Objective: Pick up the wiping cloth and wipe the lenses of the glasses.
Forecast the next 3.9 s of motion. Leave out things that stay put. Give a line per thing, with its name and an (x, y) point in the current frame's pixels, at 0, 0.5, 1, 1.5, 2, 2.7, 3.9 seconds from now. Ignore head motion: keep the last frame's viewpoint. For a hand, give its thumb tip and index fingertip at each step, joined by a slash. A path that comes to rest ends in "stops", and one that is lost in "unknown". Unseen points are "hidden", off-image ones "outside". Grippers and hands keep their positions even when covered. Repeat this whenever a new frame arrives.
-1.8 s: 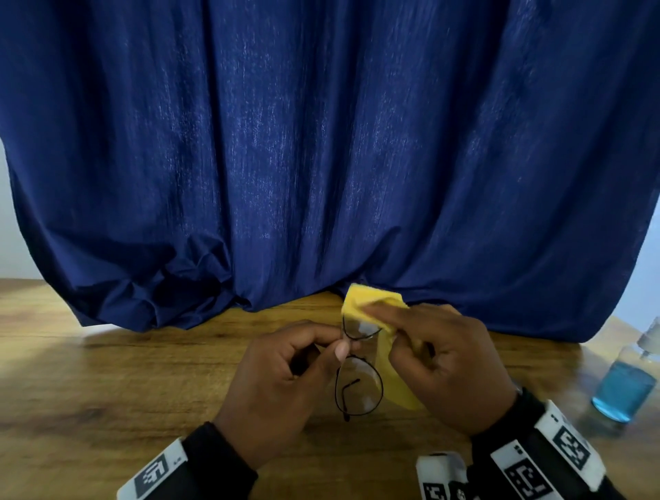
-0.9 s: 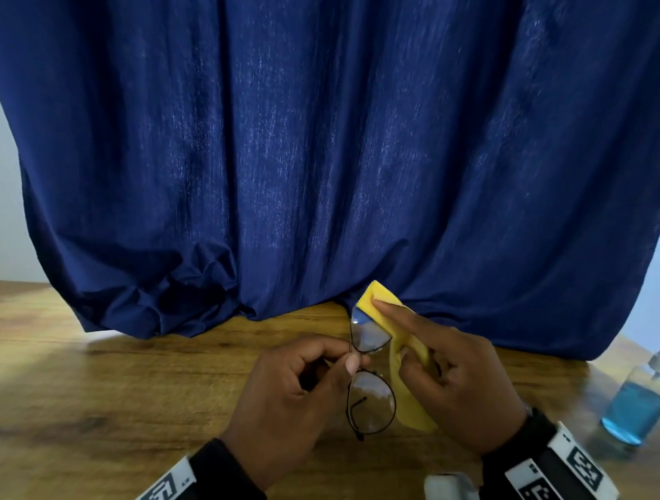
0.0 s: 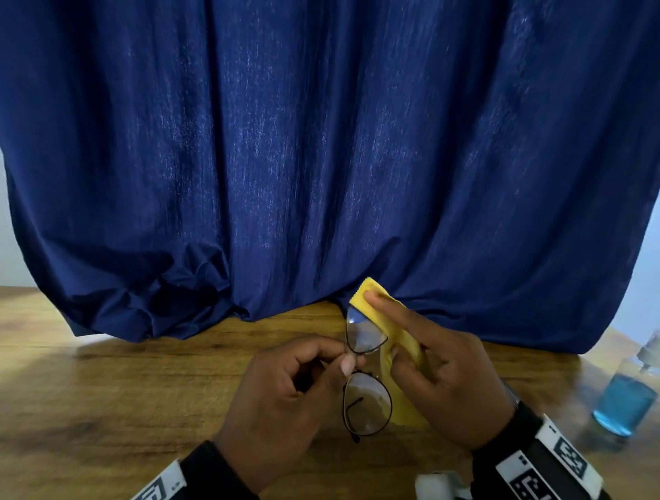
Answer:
yellow wiping cloth: (396, 340) (369, 332) (376, 340) (387, 355) (384, 352) (371, 336) (396, 365)
right hand: (394, 349)/(369, 298) (385, 358)/(350, 330) (394, 357)/(360, 341) (397, 351)/(363, 333) (396, 350)/(363, 329) (385, 358)/(351, 332) (403, 348)/(369, 327)

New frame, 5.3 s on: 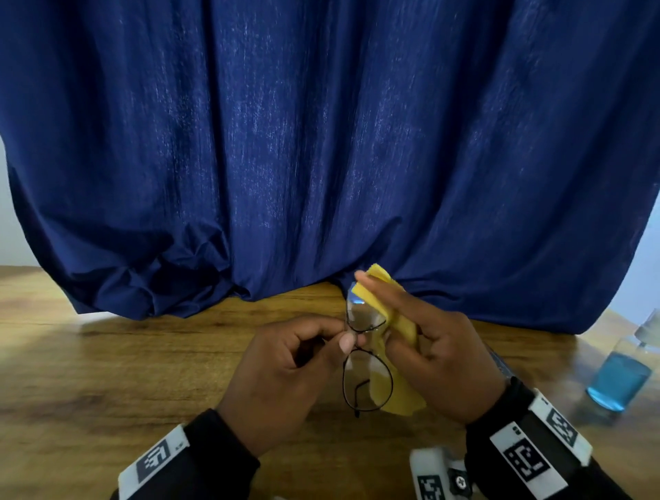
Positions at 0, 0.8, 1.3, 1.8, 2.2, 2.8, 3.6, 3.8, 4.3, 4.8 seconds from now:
thin-rimmed eyeglasses: (366, 347) (371, 356) (352, 329) (363, 341) (362, 353) (367, 388) (361, 293) (364, 399) (343, 297) (331, 310)
yellow wiping cloth: (397, 332) (402, 345) (418, 310) (426, 297) (393, 292) (374, 322) (376, 340) (368, 334) (364, 352) (368, 367)
left hand: (349, 338)/(363, 338) (353, 345)/(370, 349) (334, 323)/(349, 322) (344, 334)/(357, 337) (345, 336)/(358, 339) (348, 338)/(365, 339) (346, 335)/(368, 336) (340, 340)/(363, 347) (326, 318)/(352, 330) (325, 316)/(344, 322)
right hand: (386, 329)/(357, 281) (388, 342)/(356, 283) (414, 298)/(471, 224) (435, 279)/(434, 263) (390, 311)/(369, 286) (387, 329)/(358, 305) (395, 319)/(364, 306) (388, 323)/(360, 297) (374, 331)/(344, 318) (373, 336)/(346, 339)

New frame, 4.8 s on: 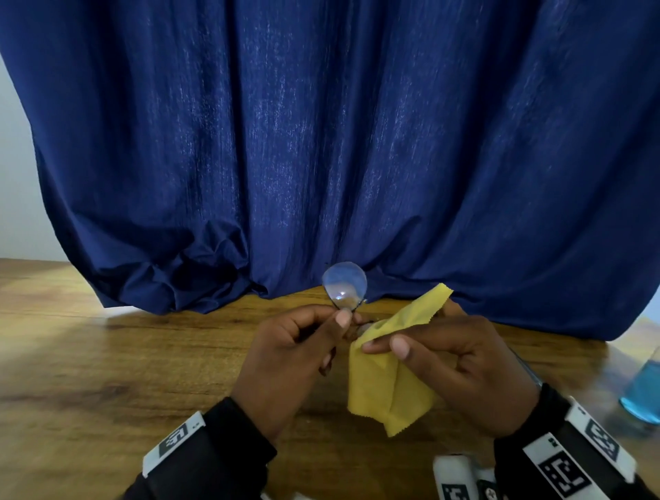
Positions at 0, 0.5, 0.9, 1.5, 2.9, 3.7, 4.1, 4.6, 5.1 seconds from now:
thin-rimmed eyeglasses: (351, 307) (335, 300) (332, 293) (329, 287) (321, 294) (331, 292) (319, 292) (317, 289) (323, 293)
yellow wiping cloth: (390, 366) (375, 358) (381, 321) (374, 322) (376, 315) (375, 320) (376, 317) (372, 319) (368, 328)
left hand: (345, 314)/(364, 320) (326, 303)/(344, 307) (340, 312)/(355, 316) (335, 307)/(355, 311) (313, 297)/(328, 299) (333, 311)/(350, 319) (308, 294)/(324, 295) (304, 292)/(320, 290) (312, 297)/(327, 296)
right hand: (395, 335)/(367, 337) (388, 348)/(359, 333) (388, 346)/(362, 306) (385, 353)/(360, 305) (389, 333)/(362, 303) (378, 354)/(355, 301) (380, 352)/(358, 310) (376, 366)/(353, 318) (374, 370)/(350, 334)

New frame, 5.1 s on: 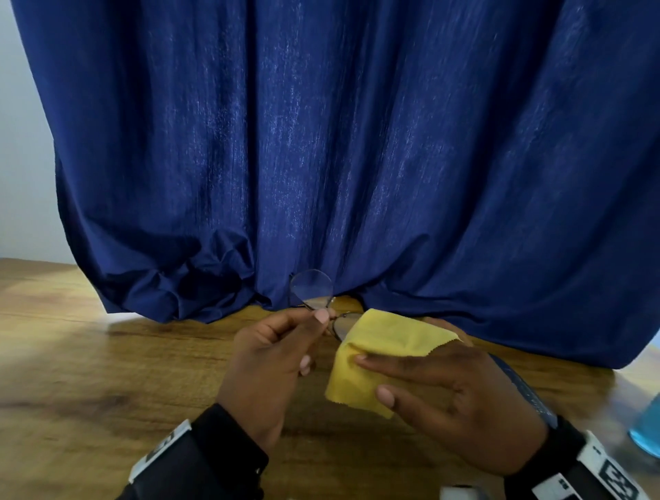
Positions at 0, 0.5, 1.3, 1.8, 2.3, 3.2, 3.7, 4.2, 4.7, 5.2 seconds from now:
thin-rimmed eyeglasses: (331, 311) (330, 306) (327, 309) (327, 307) (332, 303) (399, 405) (407, 422) (406, 405) (405, 402) (409, 414)
yellow wiping cloth: (377, 350) (381, 345) (388, 327) (390, 332) (390, 330) (406, 315) (404, 319) (409, 310) (419, 317) (416, 322)
left hand: (321, 315)/(335, 314) (323, 316)/(338, 314) (316, 311)/(331, 308) (314, 310)/(329, 306) (331, 322)/(345, 323) (364, 357)/(369, 376) (383, 361)/(377, 383) (384, 363)/(386, 377) (378, 353)/(382, 371) (384, 366)/(385, 376)
right hand: (382, 395)/(358, 355) (377, 391)/(355, 340) (389, 378)/(367, 323) (382, 381)/(362, 329) (384, 372)/(362, 327) (397, 376)/(372, 312) (390, 373)/(364, 322) (400, 352)/(380, 302) (415, 341)/(388, 314) (400, 361)/(377, 320)

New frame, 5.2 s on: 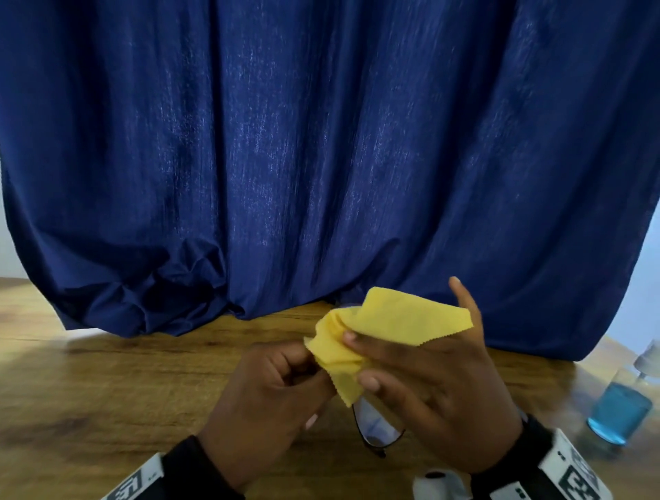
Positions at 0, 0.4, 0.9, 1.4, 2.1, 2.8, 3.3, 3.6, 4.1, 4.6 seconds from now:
thin-rimmed eyeglasses: (374, 419) (377, 415) (378, 432) (372, 417) (374, 411) (353, 353) (330, 333) (338, 358) (352, 400) (365, 425)
yellow wiping cloth: (379, 326) (391, 321) (368, 329) (366, 321) (375, 312) (414, 325) (381, 391) (394, 374) (387, 338) (383, 336)
left hand: (348, 372)/(352, 381) (349, 373)/(354, 382) (357, 377)/(356, 389) (349, 374)/(353, 385) (355, 375)/(355, 386) (336, 349)/(348, 354) (317, 353)/(321, 340) (327, 374)/(336, 352) (341, 382)/(355, 402) (359, 417)/(367, 423)
right hand: (363, 366)/(343, 326) (382, 343)/(358, 322) (357, 377)/(334, 328) (359, 371)/(343, 312) (371, 355)/(353, 302) (423, 315)/(412, 307) (388, 334)/(369, 351) (394, 338)/(383, 338) (395, 345)/(387, 339) (386, 352)/(379, 343)

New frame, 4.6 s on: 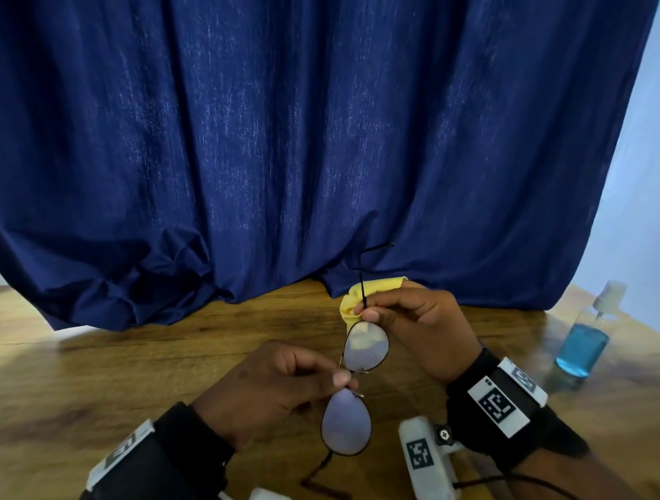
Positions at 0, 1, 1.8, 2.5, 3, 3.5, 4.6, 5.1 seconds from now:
thin-rimmed eyeglasses: (354, 381) (343, 368) (340, 383) (337, 387) (336, 377) (331, 377) (345, 385) (336, 366)
yellow wiping cloth: (365, 301) (377, 313) (360, 359) (355, 351) (369, 375) (361, 380) (357, 340) (341, 328)
left hand: (347, 375)/(355, 381) (335, 352)/(346, 361) (338, 360)/(350, 370) (339, 363)/(339, 387) (333, 361)/(345, 371) (330, 358)/(341, 367) (342, 365)/(353, 376) (329, 353)/(337, 367)
right hand: (369, 316)/(361, 308) (359, 319)/(359, 309) (338, 349)/(374, 344) (330, 356)/(362, 325) (347, 318)/(378, 335) (340, 331)/(364, 342) (344, 318)/(364, 346) (345, 331)/(342, 340)

